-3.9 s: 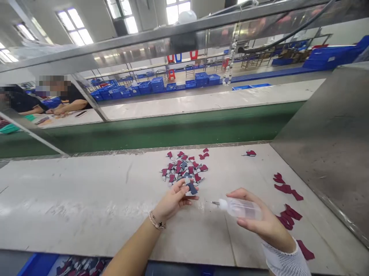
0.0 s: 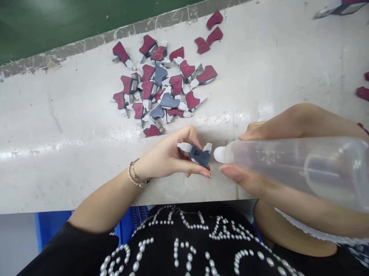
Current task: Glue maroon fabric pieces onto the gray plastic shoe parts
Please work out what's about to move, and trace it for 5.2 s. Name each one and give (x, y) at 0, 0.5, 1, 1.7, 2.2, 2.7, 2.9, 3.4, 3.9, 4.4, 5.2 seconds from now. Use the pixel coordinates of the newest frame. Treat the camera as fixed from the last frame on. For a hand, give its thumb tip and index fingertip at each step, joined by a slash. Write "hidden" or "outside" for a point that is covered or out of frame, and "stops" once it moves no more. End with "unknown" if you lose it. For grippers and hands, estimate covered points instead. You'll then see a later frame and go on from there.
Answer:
gray plastic shoe part: (198, 155) (197, 156) (195, 157) (210, 163) (211, 161) (211, 164) (209, 163) (210, 164) (209, 157) (210, 154) (209, 152)
clear glue bottle: (297, 167) (327, 150) (355, 133) (234, 138) stops
maroon fabric piece: hidden hidden hidden (342, 151) (313, 144) (264, 149) (259, 148) (245, 137) (236, 174) (225, 162) (213, 170)
left hand: (209, 177)/(195, 152) (211, 179)/(194, 151) (207, 182)/(194, 149) (215, 177)/(205, 158) (217, 176)/(207, 155) (218, 181)/(207, 159) (217, 180)/(207, 159) (218, 179)/(212, 160) (217, 170)/(205, 159) (214, 166)/(211, 153) (213, 164)/(204, 151)

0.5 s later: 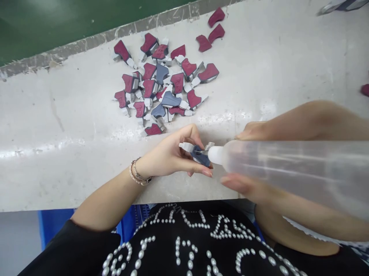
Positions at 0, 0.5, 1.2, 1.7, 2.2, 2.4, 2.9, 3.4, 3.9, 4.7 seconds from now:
gray plastic shoe part: (199, 155) (197, 156) (212, 161) (213, 160) (213, 162) (211, 161) (212, 162) (211, 155) (212, 153) (211, 151)
clear glue bottle: (333, 146) (363, 129) (237, 136) stops
maroon fabric piece: hidden hidden (347, 150) (317, 143) (266, 147) (261, 147) (247, 136) (239, 173) (227, 160) (215, 168)
left hand: (213, 177)/(196, 149) (209, 180)/(196, 148) (218, 175)/(207, 157) (219, 174)/(209, 153) (220, 179)/(209, 157) (219, 179)/(209, 157) (220, 178)/(214, 159) (219, 168)/(207, 158) (216, 164)/(213, 152) (215, 163)/(206, 149)

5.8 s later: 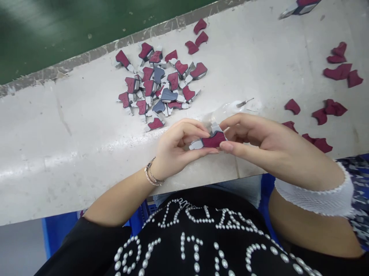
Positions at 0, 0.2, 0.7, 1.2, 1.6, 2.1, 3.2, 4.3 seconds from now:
gray plastic shoe part: (211, 139) (211, 139) (212, 143) (215, 146) (215, 148) (215, 138) (237, 195) (158, 134)
maroon fabric piece: (213, 141) (213, 141) (215, 147) (218, 152) (219, 154) (215, 142) (235, 202) (159, 133)
left hand: (219, 154)/(209, 139) (218, 155)/(210, 139) (222, 159)/(215, 145) (223, 165)/(215, 149) (222, 163)/(216, 152) (218, 153)/(214, 135) (256, 225)/(236, 197) (174, 143)/(164, 130)
right hand: (217, 144)/(217, 137) (217, 147)/(211, 135) (219, 139)/(219, 144) (225, 144)/(221, 151) (225, 144)/(227, 155) (225, 146)/(211, 132) (258, 214)/(228, 186) unknown

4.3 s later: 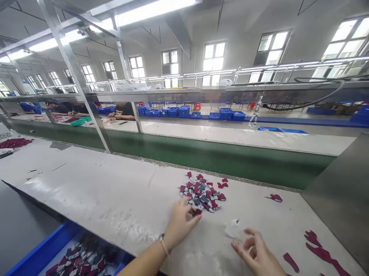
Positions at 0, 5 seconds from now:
left hand: (204, 220)/(199, 213) (73, 273)/(72, 274)

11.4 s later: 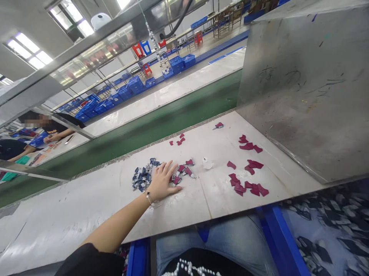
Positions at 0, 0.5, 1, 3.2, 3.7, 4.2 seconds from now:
handful of maroon-covered shoe parts: (180, 172) (190, 167) (190, 169) hidden outside outside
handful of gray shoe parts: hidden hidden hidden (303, 217) (207, 210) (155, 176)
left hand: (180, 185)/(176, 163) (194, 173)/(195, 162) (196, 173)/(193, 162) unknown

